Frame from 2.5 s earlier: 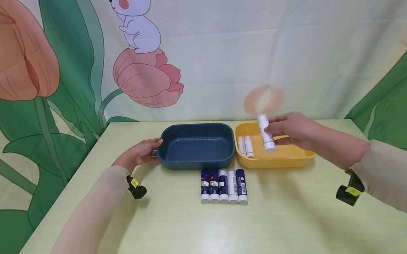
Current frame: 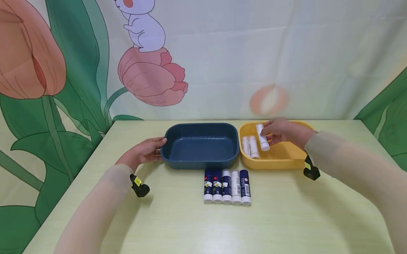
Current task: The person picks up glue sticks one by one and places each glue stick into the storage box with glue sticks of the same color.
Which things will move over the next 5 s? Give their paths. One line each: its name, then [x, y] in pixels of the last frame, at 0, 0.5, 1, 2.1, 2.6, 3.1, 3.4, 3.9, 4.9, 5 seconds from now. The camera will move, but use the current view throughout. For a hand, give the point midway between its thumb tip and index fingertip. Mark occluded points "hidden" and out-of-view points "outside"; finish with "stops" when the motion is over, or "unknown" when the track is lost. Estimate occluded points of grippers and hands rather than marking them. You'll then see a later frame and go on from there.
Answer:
white glue stick: [263, 137] [262, 144] stops
right hand: [250, 131] [249, 136] [249, 140] [251, 136] [260, 118] [261, 136] [254, 155] [242, 176] [236, 173] [236, 174]

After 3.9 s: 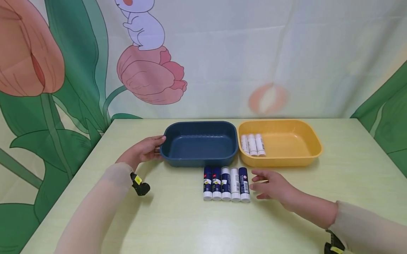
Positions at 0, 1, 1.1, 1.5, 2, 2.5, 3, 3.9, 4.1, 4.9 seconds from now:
dark blue glue stick: [244, 184] [244, 184] [244, 184] [246, 184] [249, 182] [250, 162] [243, 124] [212, 111] [207, 116] [208, 143]
right hand: [241, 173] [235, 171] [235, 171] [235, 172] [238, 170] [238, 151] [232, 117] [206, 106] [201, 112] [201, 136]

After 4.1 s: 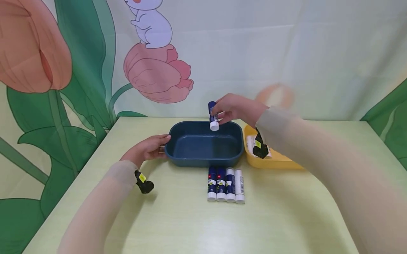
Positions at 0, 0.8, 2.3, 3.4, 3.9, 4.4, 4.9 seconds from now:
dark blue glue stick: [213, 116] [213, 143] [226, 147] stops
right hand: [207, 111] [206, 136] [221, 118] [255, 162] [254, 165] [238, 170] [234, 170]

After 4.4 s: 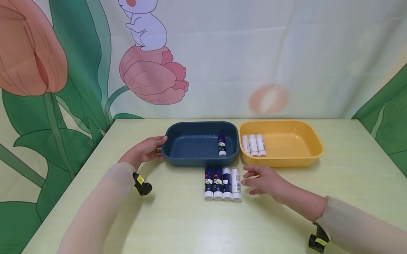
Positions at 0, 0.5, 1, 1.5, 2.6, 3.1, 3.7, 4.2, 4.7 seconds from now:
white glue stick: [236, 185] [236, 185] [236, 184] [237, 184] [248, 170] [271, 125] [279, 123] [277, 132] [275, 139]
right hand: [234, 170] [230, 169] [226, 170] [226, 170] [236, 156] [257, 116] [266, 116] [263, 124] [261, 130]

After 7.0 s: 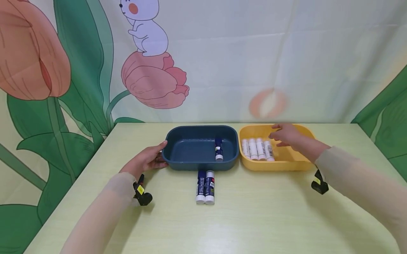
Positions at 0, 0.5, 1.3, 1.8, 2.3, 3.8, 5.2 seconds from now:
blue glue stick with white cap: [210, 188] [210, 188] [210, 188] [210, 188] [210, 187] [214, 187] [226, 140]
right hand: [259, 131] [251, 128] [216, 171] [209, 174] [206, 174] [209, 174] [220, 132]

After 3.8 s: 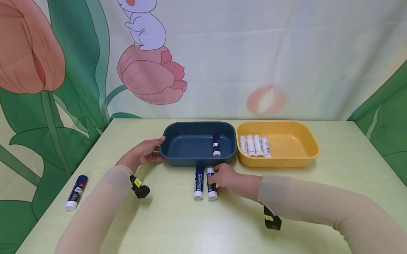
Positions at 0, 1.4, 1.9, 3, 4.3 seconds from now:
blue glue stick with white cap: [212, 183] [225, 137] [219, 119] [223, 136] [217, 149]
right hand: [206, 171] [218, 129] [211, 113] [214, 130] [209, 142]

